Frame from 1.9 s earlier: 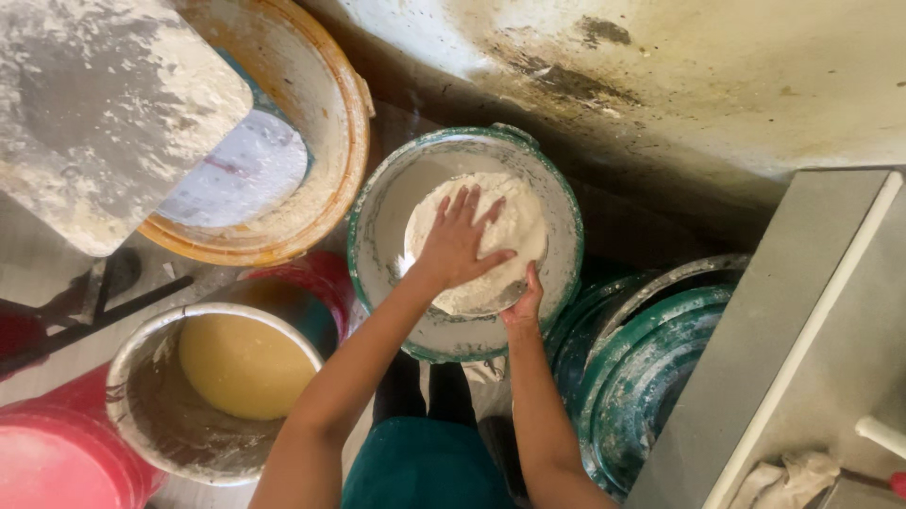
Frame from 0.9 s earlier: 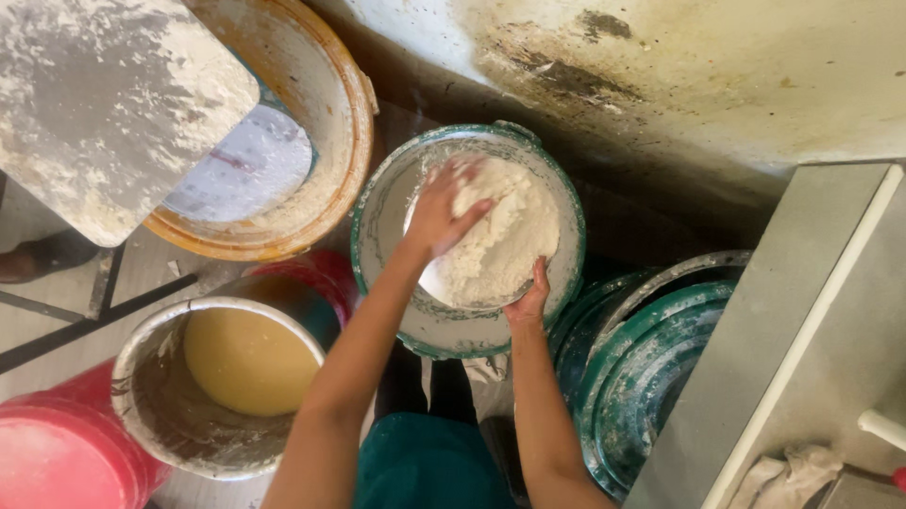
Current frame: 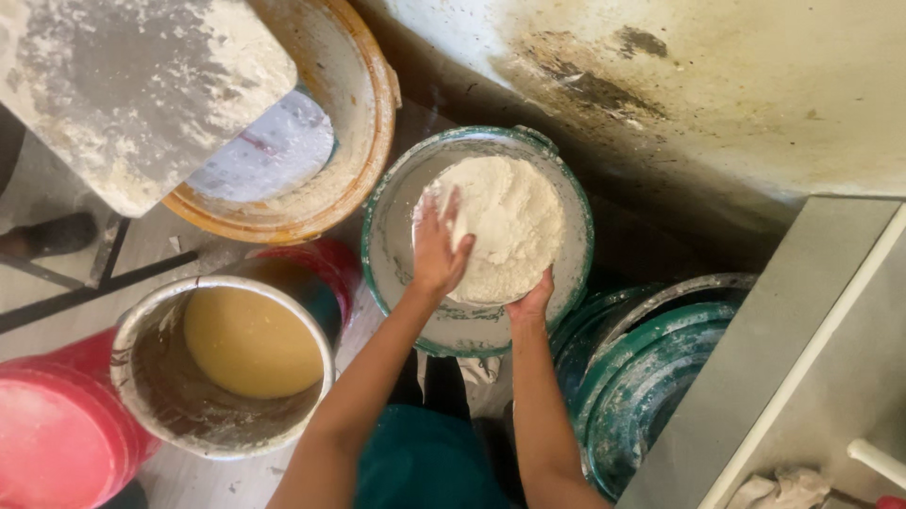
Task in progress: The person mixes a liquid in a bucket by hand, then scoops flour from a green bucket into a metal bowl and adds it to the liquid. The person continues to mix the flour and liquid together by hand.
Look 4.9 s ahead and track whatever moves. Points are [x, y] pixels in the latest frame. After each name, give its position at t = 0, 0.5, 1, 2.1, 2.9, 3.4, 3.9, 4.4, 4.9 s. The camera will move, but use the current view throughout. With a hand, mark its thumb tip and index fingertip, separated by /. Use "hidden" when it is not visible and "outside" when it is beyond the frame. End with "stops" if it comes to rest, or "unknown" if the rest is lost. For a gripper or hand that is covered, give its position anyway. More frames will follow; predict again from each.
round metal bowl: [488, 233] [488, 223] [447, 215] [148, 85] [142, 92] stops
left hand: [478, 233]/[458, 186] [537, 243]/[519, 183] [253, 259]/[302, 213] [72, 247]/[112, 200] [463, 264]/[478, 238] [447, 253]/[439, 237] [392, 274]/[393, 262] [395, 276]/[397, 261] [403, 273]/[405, 258]
right hand: [550, 255]/[530, 234] [549, 247]/[530, 225] [540, 222]/[514, 193] [264, 13]/[280, 27] [514, 257]/[516, 238] [493, 271]/[496, 260] [470, 267]/[476, 270] [412, 254]/[418, 246] [440, 257]/[444, 245]

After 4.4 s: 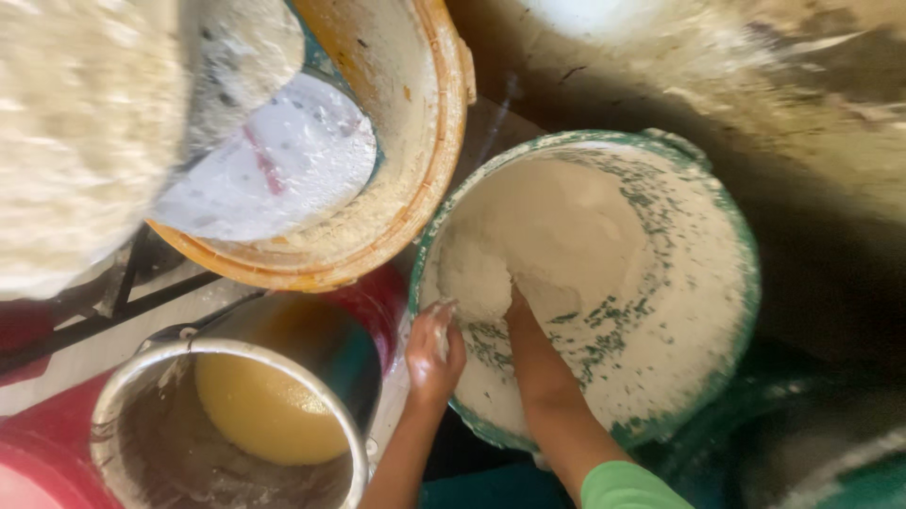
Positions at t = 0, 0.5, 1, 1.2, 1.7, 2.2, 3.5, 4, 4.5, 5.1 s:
round metal bowl: [64, 127] [64, 127] [64, 127] [64, 127] [64, 127] [64, 127] [64, 127] [64, 127] [64, 127] outside
left hand: [449, 323]/[452, 307] [460, 325]/[465, 307] [372, 398]/[370, 389] [242, 373]/[216, 367] outside outside [333, 235]/[364, 201] [540, 251]/[523, 214] outside outside
right hand: [469, 277]/[476, 266] [509, 298]/[515, 279] [552, 322]/[583, 308] [511, 305]/[567, 292] unknown

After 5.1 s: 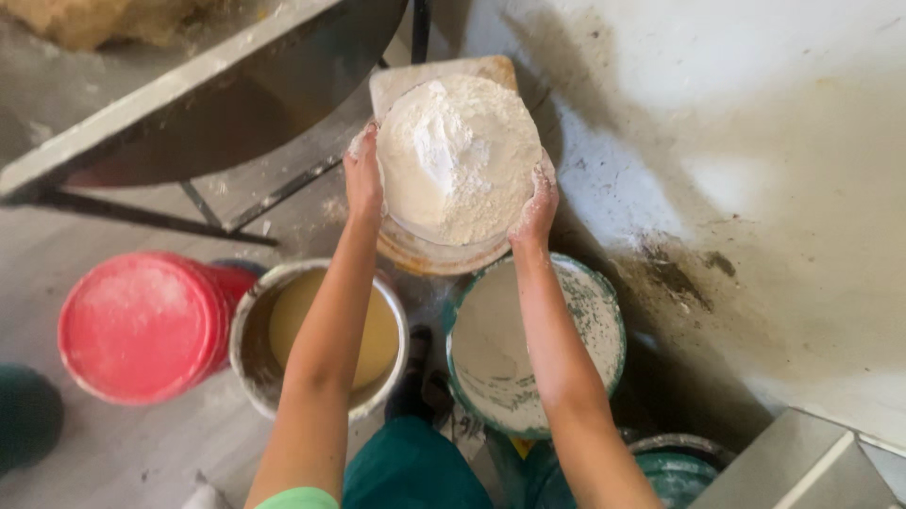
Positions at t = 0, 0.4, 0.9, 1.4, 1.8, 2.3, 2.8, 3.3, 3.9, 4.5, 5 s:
round metal bowl: [457, 165] [351, 295] [328, 359] [335, 360] [342, 354] [332, 356] [327, 339] [341, 318] [342, 320] [332, 325] [334, 318]
left hand: [371, 133]/[371, 140] [257, 280]/[274, 275] [259, 350]/[271, 343] [342, 399]/[334, 347] [318, 337]/[304, 313] [261, 327]/[284, 317] [255, 311]/[279, 310] [279, 304]/[291, 309] [280, 311]/[307, 317] [277, 309]/[297, 309] [268, 304]/[296, 301]
right hand: [536, 170]/[533, 148] [425, 305]/[419, 261] [374, 362]/[380, 321] [380, 359]/[389, 323] [387, 346]/[391, 324] [385, 344]/[376, 350] [389, 321]/[382, 338] [402, 306]/[395, 316] [399, 313]/[400, 317] [388, 319]/[390, 316] [393, 324]/[394, 322]

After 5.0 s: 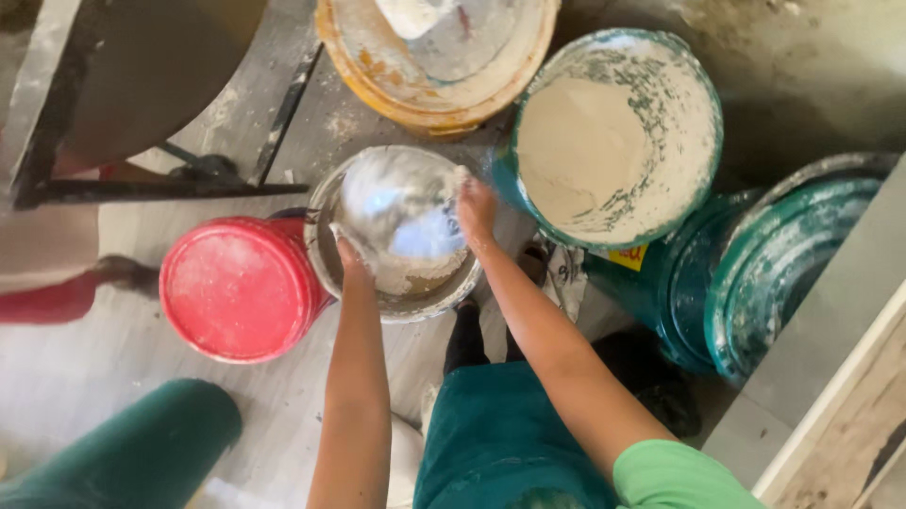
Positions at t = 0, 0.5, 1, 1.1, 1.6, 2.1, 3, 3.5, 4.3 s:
round metal bowl: [402, 204] [412, 225] [572, 170] [596, 154] [609, 165] [557, 159] [580, 170] [553, 192] [583, 162]
left hand: [335, 219]/[359, 207] [354, 214]/[365, 208] [513, 144]/[506, 133] [540, 131]/[533, 115] [542, 162]/[561, 124] [537, 184]/[551, 141] [539, 179]/[552, 138] [538, 182]/[553, 144] [554, 148]/[555, 115]
right hand: [464, 181]/[463, 181] [490, 191]/[481, 192] [628, 184]/[610, 180] [635, 181]/[621, 181] [607, 170]/[632, 177] [562, 178]/[563, 153] [592, 187]/[598, 171] [578, 184]/[575, 189] [614, 176]/[595, 176]

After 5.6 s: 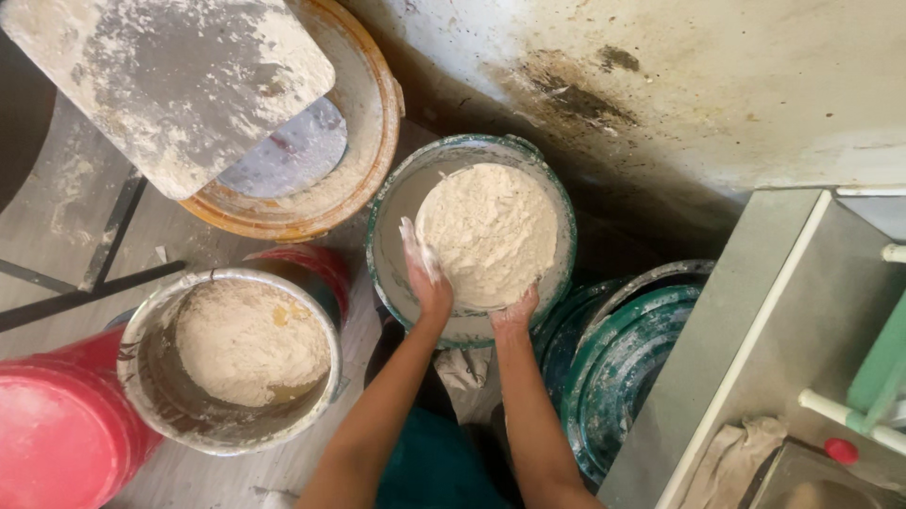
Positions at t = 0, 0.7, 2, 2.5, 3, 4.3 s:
round metal bowl: [487, 238] [492, 245] [441, 223] [203, 88] [205, 75] [175, 110]
left hand: [430, 248]/[409, 220] [536, 259]/[548, 241] [204, 255]/[265, 221] [138, 341]/[183, 302] [163, 342]/[202, 308] [404, 277]/[404, 248]
right hand: [533, 271]/[516, 249] [543, 272]/[524, 253] [524, 225]/[501, 199] [334, 72]/[300, 57] [329, 49]/[323, 60] [457, 266]/[467, 266]

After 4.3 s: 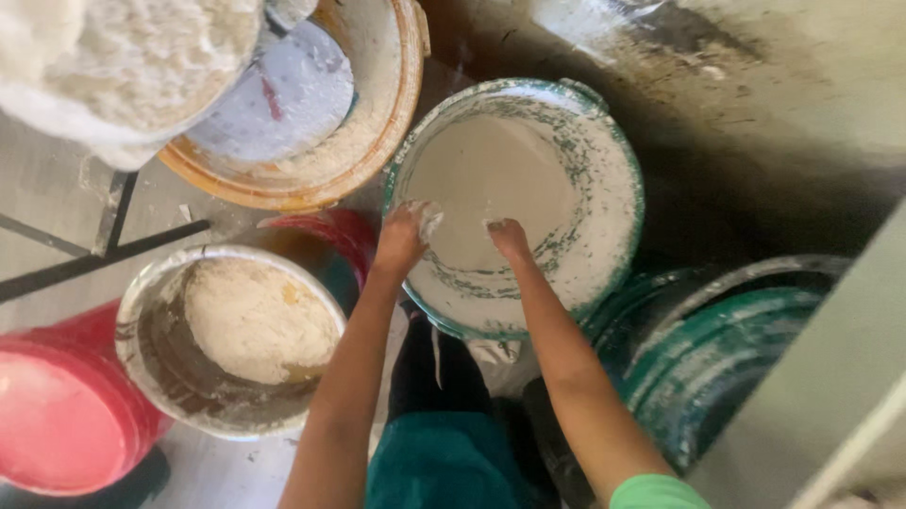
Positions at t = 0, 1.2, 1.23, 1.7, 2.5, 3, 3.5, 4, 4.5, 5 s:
left hand: [426, 238]/[425, 204] [414, 262]/[404, 222] [415, 261]/[404, 221] [388, 232]/[386, 205] outside outside outside [271, 149]/[234, 110] [431, 237]/[420, 202] [396, 231]/[389, 206]
right hand: [488, 222]/[500, 221] [422, 232]/[425, 224] [424, 234]/[426, 226] [460, 232]/[461, 208] outside outside outside [330, 32]/outside [511, 235]/[512, 231] [487, 227]/[509, 227]

